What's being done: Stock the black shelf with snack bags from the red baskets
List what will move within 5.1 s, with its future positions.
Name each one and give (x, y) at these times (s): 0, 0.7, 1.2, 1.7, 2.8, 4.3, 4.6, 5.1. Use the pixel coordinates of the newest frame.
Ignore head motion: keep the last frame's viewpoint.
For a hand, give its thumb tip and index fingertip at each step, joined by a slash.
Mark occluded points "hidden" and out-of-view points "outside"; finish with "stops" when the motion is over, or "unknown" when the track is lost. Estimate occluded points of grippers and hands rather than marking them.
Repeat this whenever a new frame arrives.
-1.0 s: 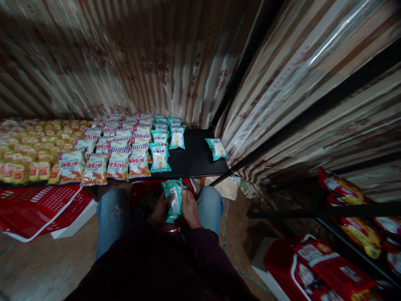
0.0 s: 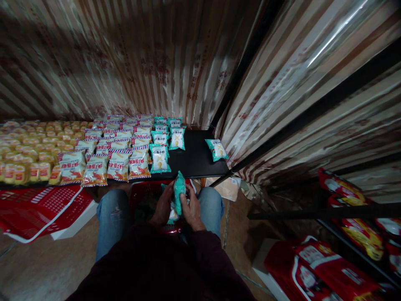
teal and white snack bag: (179, 191) (184, 189) (185, 182) (185, 167) (183, 151) (180, 147) stops
right hand: (182, 194)/(183, 185) (188, 191)/(188, 182) (189, 183)/(187, 178) (190, 167)/(188, 168) (188, 149)/(186, 150) (188, 138)/(187, 137) (186, 134)/(184, 132) (190, 132)/(184, 132)

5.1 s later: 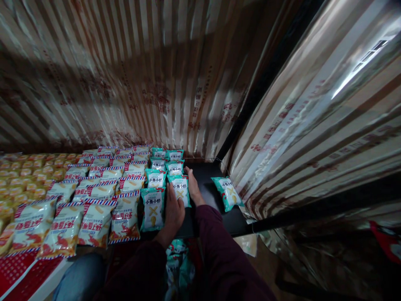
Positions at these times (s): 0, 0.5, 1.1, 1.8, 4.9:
teal and white snack bag: (180, 190) (180, 189) (179, 194) (177, 191) (175, 199)
left hand: (178, 199)/(171, 184) (177, 200)/(171, 184) (182, 228)/(184, 208) (179, 213)/(181, 200) (152, 279)/(155, 282)
right hand: (192, 170)/(184, 167) (195, 175)/(189, 171) (198, 196)/(193, 191) (183, 201)/(186, 190) (175, 267)/(170, 268)

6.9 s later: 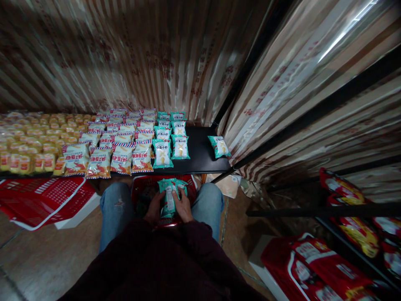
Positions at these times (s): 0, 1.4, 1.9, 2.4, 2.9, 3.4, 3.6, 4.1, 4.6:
teal and white snack bag: (169, 195) (172, 194) (173, 193) (178, 189) (183, 173) (185, 156) (185, 154) (184, 152) (183, 152)
left hand: (166, 191)/(168, 189) (169, 196)/(166, 190) (172, 194)/(170, 192) (178, 193)/(173, 188) (181, 176)/(180, 172) (182, 161)/(178, 154) (183, 159)/(177, 151) (184, 156)/(177, 148) (183, 153)/(174, 145)
right hand: (174, 192)/(175, 187) (169, 200)/(172, 193) (179, 196)/(177, 189) unknown

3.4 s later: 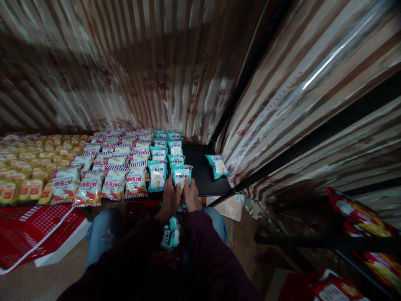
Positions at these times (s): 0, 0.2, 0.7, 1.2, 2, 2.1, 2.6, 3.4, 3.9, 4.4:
teal and white snack bag: (181, 179) (181, 176) (179, 174) stops
left hand: (177, 184)/(173, 176) (178, 182)/(173, 173) (179, 179)/(172, 169) (179, 175)/(170, 166) (180, 170)/(170, 162) (179, 170)/(169, 161) (179, 169)/(169, 163) (179, 169)/(167, 164) (179, 177)/(170, 168) (177, 184)/(175, 172)
right hand: (189, 177)/(185, 181) (188, 175)/(185, 178) (186, 174)/(186, 174) (183, 168)/(187, 167) (184, 164)/(185, 160) (184, 164)/(185, 160) (185, 162)/(187, 157) (186, 161)/(187, 156) (186, 169)/(187, 163) (185, 171)/(188, 164)

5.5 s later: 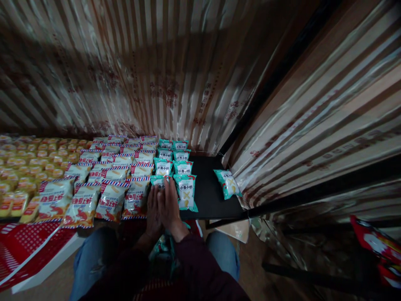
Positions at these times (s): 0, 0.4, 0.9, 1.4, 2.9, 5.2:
teal and white snack bag: hidden hidden hidden hidden (154, 253) (168, 257)
left hand: (166, 205)/(161, 192) (165, 203)/(162, 191) (181, 199)/(182, 185) (181, 206)/(184, 193) (146, 239)/(149, 233) (157, 245)/(160, 241)
right hand: (161, 196)/(166, 181) (161, 194)/(166, 179) (199, 171)/(197, 166) (204, 184)/(201, 177) (160, 242)/(161, 235) (176, 249)/(171, 251)

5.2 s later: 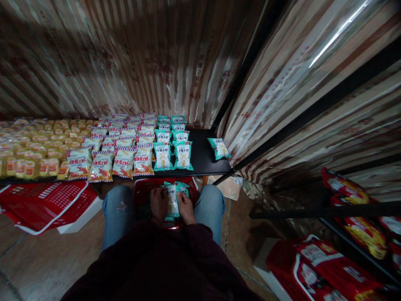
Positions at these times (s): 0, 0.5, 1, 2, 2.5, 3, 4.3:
teal and white snack bag: (172, 199) (175, 194) (176, 192) (177, 193) (179, 191) (182, 190) (184, 187)
left hand: (164, 192)/(166, 190) (173, 192)/(172, 189) (180, 194)/(173, 189) (177, 191)/(176, 187) (179, 190)/(182, 186) (182, 187)/(188, 188) unknown
right hand: (178, 193)/(174, 196) (182, 192)/(179, 190) (179, 194)/(179, 190) (188, 189)/(185, 184) (189, 189)/(187, 184) (189, 189)/(189, 183) (195, 185)/(190, 179)

